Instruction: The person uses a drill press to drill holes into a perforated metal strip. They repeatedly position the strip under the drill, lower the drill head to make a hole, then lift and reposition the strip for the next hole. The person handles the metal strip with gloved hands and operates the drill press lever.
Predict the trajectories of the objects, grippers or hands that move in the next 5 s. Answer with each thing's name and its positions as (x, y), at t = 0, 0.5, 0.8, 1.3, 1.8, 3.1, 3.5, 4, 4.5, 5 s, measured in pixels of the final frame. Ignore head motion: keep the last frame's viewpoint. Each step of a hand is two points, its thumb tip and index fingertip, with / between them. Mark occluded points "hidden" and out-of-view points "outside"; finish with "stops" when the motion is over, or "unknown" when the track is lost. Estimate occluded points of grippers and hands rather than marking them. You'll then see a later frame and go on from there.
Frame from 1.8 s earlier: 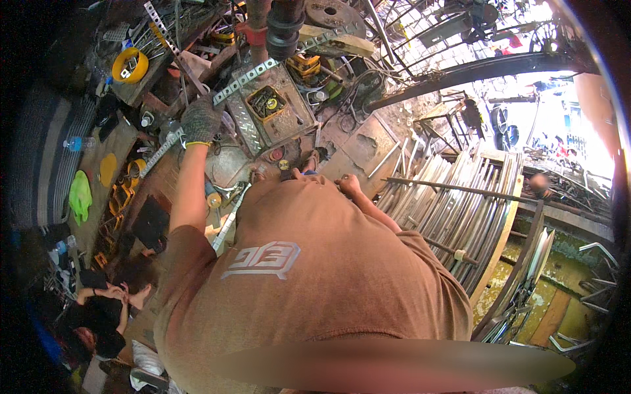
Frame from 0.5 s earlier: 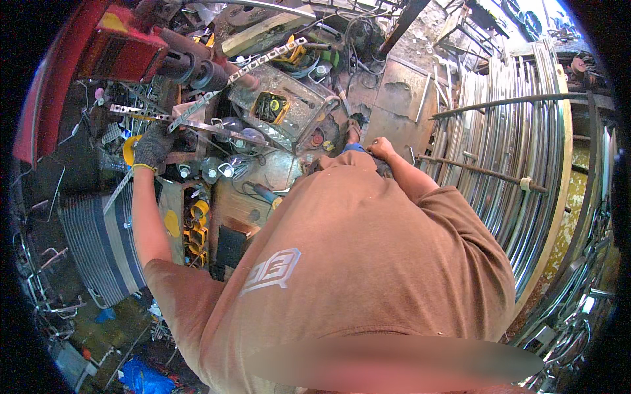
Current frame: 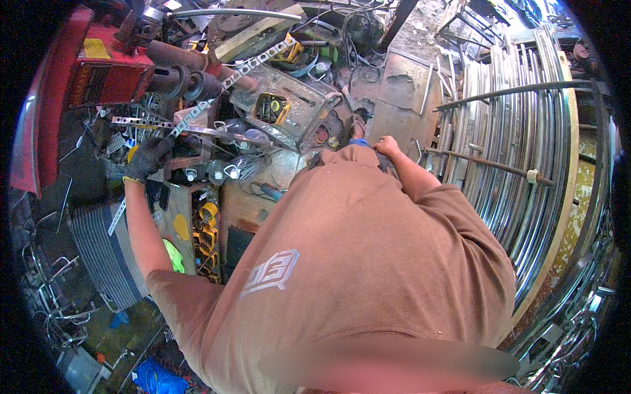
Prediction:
long perforated metal strip: (178, 128) (181, 123) (175, 116) (186, 125) (195, 125) (212, 144) (218, 143) (219, 131) (198, 136) (197, 144)
short thin metal rod tool: (373, 147) (373, 145) (376, 143) (367, 128) (354, 108) (322, 125) (346, 119) (364, 126) (365, 106) (380, 88)
left hand: (169, 146)/(169, 141) (167, 140)/(165, 138) (164, 127)/(156, 126) (179, 138)/(172, 136) (189, 137)/(181, 140) (218, 139)/(216, 142) (223, 136)/(220, 143) (215, 135)/(216, 136) (190, 145)/(182, 151) (186, 152)/(176, 160)
right hand: (370, 147)/(380, 140) (372, 147)/(380, 141) (374, 144)/(382, 140) (377, 128)/(386, 129) (357, 108)/(353, 102) (319, 119)/(317, 121) (340, 108)/(344, 111) (360, 114)/(361, 117) (365, 105)/(366, 99) (374, 91)/(378, 93)

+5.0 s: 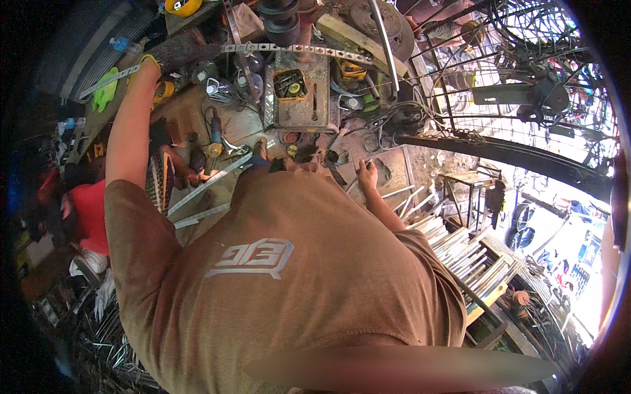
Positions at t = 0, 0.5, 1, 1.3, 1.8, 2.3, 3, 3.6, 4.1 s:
long perforated metal strip: (223, 48) (212, 48) (230, 52) (231, 51) (237, 50) (233, 50) (233, 53) (236, 51) (243, 73)
short thin metal rod tool: (366, 164) (368, 153) (361, 90) (370, 82) (367, 73) (366, 73) (370, 53) (359, 47) (353, 10)
left hand: (210, 45)/(197, 38) (210, 53)/(192, 49) (223, 60)/(211, 51) (228, 57)/(217, 49) (230, 56)/(223, 49) (233, 56)/(222, 53) (235, 58)/(223, 55) (238, 59)/(227, 52) (252, 75)/(236, 78)
right hand: (360, 160)/(361, 164) (363, 151)/(362, 153) (353, 94)/(353, 86) (358, 75)/(357, 66) (360, 79)/(360, 72) (358, 77)/(361, 63) (362, 48)/(368, 42) (350, 48)/(355, 42) (341, 13)/(346, 6)

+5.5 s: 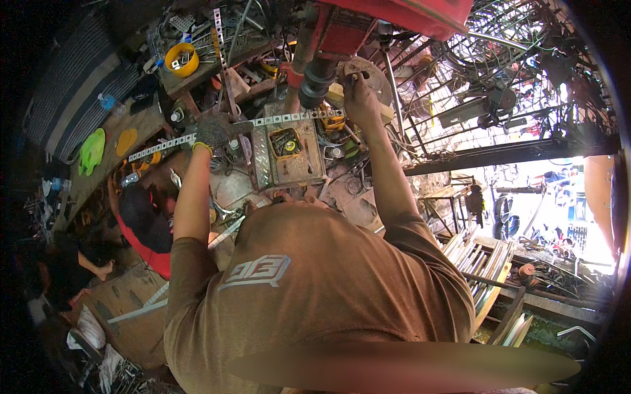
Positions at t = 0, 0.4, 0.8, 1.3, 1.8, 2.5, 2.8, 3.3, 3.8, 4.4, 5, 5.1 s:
long perforated metal strip: (239, 125) (235, 118) (226, 116) (243, 116) (255, 101) (242, 84) (240, 81) (242, 76) (242, 71) (253, 68) (252, 75) (251, 80)
short thin metal rod tool: (348, 80) (354, 76) (370, 71) (352, 76) (360, 104) (370, 109) (371, 112) (366, 132) (355, 140) (350, 140) (354, 136) (356, 135)
left hand: (249, 128)/(230, 109) (248, 121)/(232, 114) (252, 118)/(227, 114) (249, 120)/(235, 113) (252, 107)/(240, 96) (238, 83)/(234, 75) (239, 83)/(232, 73) (237, 72)/(232, 63) (244, 72)/(243, 57) (254, 70)/(257, 59) (256, 79)/(253, 67) (255, 83)/(251, 71)
right hand: (347, 84)/(353, 76) (351, 84)/(360, 68) (358, 75)/(368, 68) (345, 64)/(352, 47) (357, 65)/(362, 53) (375, 90)/(384, 92) (375, 104)/(375, 106) (385, 124)/(373, 119) (382, 141)/(377, 141) (378, 154)/(368, 156) (367, 146)/(363, 144) (367, 142)/(363, 140)

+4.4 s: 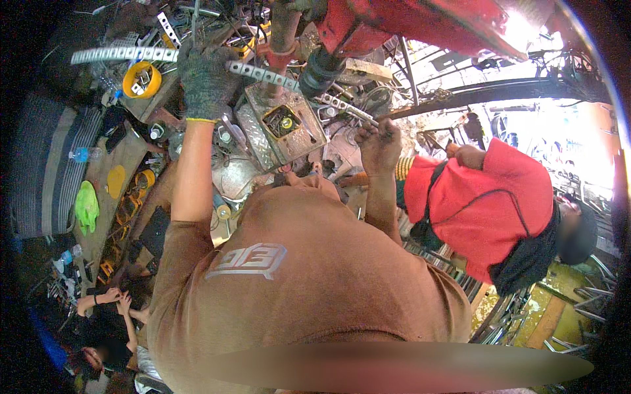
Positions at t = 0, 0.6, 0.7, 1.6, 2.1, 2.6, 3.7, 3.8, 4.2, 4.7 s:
long perforated metal strip: (232, 66) (231, 72) (231, 77) (232, 96) (232, 103) (234, 112) (245, 134) (243, 135) (242, 131) (239, 114)
short thin metal rod tool: (359, 113) (365, 112) (367, 110) (349, 112) (375, 86) (371, 73) (357, 30) (357, 33) (357, 43) (358, 53)
left hand: (233, 67)/(232, 54) (237, 75)/(229, 63) (237, 80)/(227, 68) (237, 104)/(228, 89) (239, 114)/(226, 100) (246, 117)/(226, 113) (261, 129)/(244, 136) (260, 129)/(243, 137) (259, 125)/(240, 131) (251, 114)/(233, 114)
right hand: (390, 122)/(381, 127) (382, 120)/(376, 118) (380, 116)/(375, 113) (355, 108)/(369, 101) (360, 96)/(369, 76) (366, 83)/(368, 66) (346, 28)/(337, 15) (346, 25)/(334, 17) (336, 22)/(335, 13) (350, 22)/(349, 16)

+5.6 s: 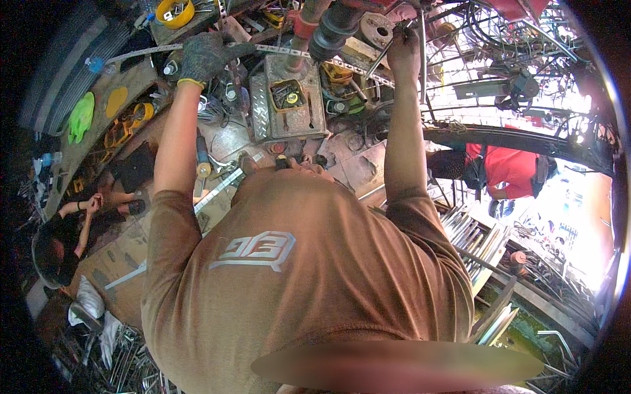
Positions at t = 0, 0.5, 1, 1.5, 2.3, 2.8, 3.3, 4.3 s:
long perforated metal strip: (246, 47) (251, 40) (241, 32) (232, 30) (229, 38) (232, 47) (232, 48) (237, 55)
short thin metal rod tool: (382, 56) (379, 62) (377, 67) (375, 67) (380, 79) (389, 85) (389, 86) (385, 74)
left hand: (249, 50)/(224, 42) (244, 41)/(229, 23) (249, 36)/(224, 24) (254, 37)/(225, 26) (248, 45)/(225, 25) (250, 53)/(227, 39) (247, 53)/(221, 45) (247, 64)/(226, 58)
right hand: (395, 28)/(394, 28) (396, 37)/(405, 38) (399, 47)/(401, 52) (391, 60)/(396, 55) (393, 70)/(380, 69) (390, 71)/(384, 68) (386, 72)/(380, 66) (375, 64)/(376, 62)

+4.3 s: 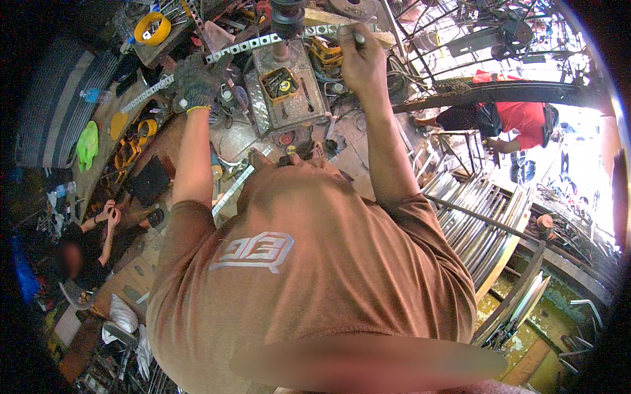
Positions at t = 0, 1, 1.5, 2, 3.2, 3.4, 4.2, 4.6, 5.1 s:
long perforated metal strip: (217, 55) (224, 72) (230, 78) (226, 84) (233, 62) (236, 66) (242, 54) (241, 41) (245, 48)
short thin metal rod tool: (356, 36) (344, 12) outside (335, 12) hidden hidden (311, 173) hidden hidden
left hand: (227, 61)/(207, 60) (235, 73)/(219, 73) (238, 80)/(224, 82) (234, 89)/(221, 90) (226, 58)/(214, 64) (232, 60)/(215, 69) (219, 67)/(202, 83) (221, 85)/(207, 80) (209, 93)/(213, 80)
right hand: (341, 28)/(345, 27) (330, 10)/(339, 0) (325, 4)/outside (324, 14)/(329, 8) (334, 67)/(335, 63) (352, 104)/(356, 103) (314, 181)/(319, 175) (385, 182)/(396, 171) (433, 203)/(440, 177)

